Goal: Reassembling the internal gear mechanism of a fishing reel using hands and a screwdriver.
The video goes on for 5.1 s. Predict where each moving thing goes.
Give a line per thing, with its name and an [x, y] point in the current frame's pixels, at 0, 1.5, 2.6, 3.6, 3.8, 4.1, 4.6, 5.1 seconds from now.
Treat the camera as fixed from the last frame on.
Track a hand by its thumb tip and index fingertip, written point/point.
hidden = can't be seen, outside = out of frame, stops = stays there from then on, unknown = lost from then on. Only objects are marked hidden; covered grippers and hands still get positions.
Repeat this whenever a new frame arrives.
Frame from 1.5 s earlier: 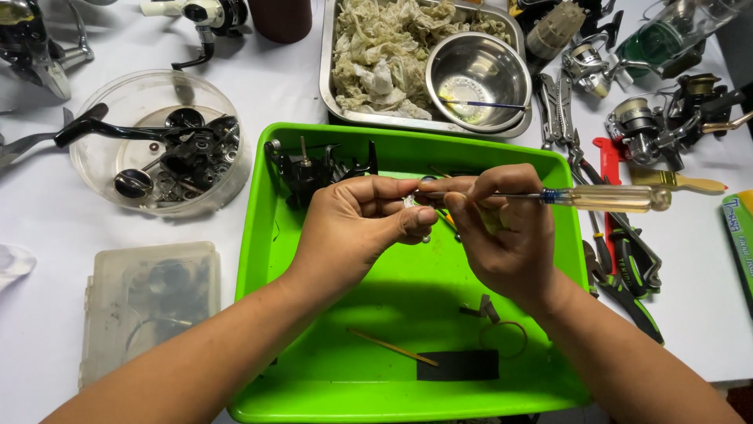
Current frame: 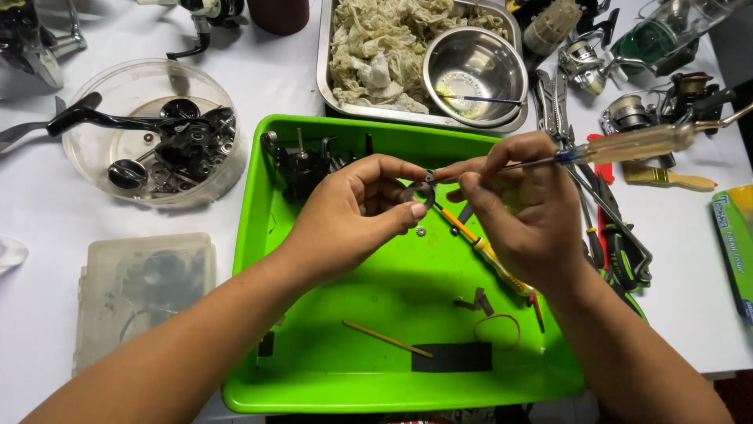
screwdriver with clear yellowish handle: [569, 155] [514, 280] [510, 294] [509, 286] stops
small metal ring-shaped reel part: [420, 194] [425, 313] stops
left hand: [425, 211]/[427, 181] [418, 316]/[415, 314] [415, 315]/[404, 320] [416, 315]/[405, 319] [417, 315]/[411, 319] stops
right hand: [467, 179]/[493, 169] [460, 315]/[472, 304] [457, 322]/[464, 314] [453, 316]/[464, 309] stops

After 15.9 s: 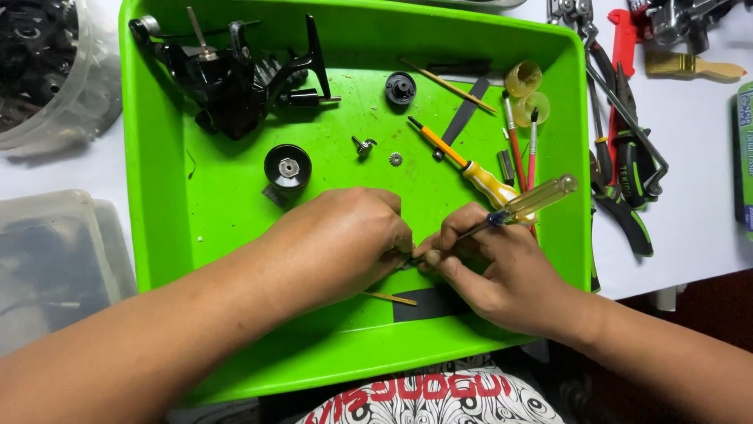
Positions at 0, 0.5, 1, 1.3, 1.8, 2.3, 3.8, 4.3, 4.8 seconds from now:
screwdriver with clear yellowish handle: [499, 218] [497, 216] [496, 214] [500, 212] [498, 214] [496, 216] [492, 245] stops
right hand: [439, 257]/[446, 252] [438, 257]/[445, 248] [438, 255]/[443, 249] [437, 255]/[448, 246] [438, 256]/[446, 247] [437, 254]/[445, 251] [442, 271]/[443, 261] [440, 272]/[441, 262] [438, 275]/[438, 259]

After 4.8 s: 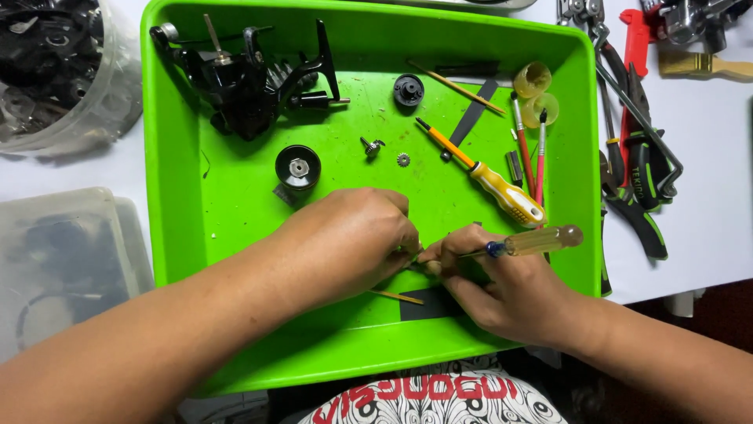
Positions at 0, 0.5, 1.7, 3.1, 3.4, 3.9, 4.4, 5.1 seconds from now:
screwdriver with clear yellowish handle: [498, 249] [504, 236] [540, 209] [624, 203] [567, 154] [527, 165] [519, 173] [515, 176]
small metal ring-shaped reel part: [411, 258] [411, 260] [415, 258] [425, 245] [422, 226] stops
left hand: [402, 257]/[393, 259] [402, 258]/[404, 261] [410, 263]/[411, 258] [413, 257]/[417, 234] [415, 231]/[392, 225] [417, 227]/[395, 229] [415, 227]/[399, 228] [418, 228]/[408, 224]
right hand: [445, 275]/[446, 260] [446, 268]/[454, 256] [457, 242]/[478, 230] [508, 239]/[543, 225] [481, 211]/[496, 196] [455, 218]/[464, 204] [455, 222]/[461, 209] [451, 219]/[455, 208]

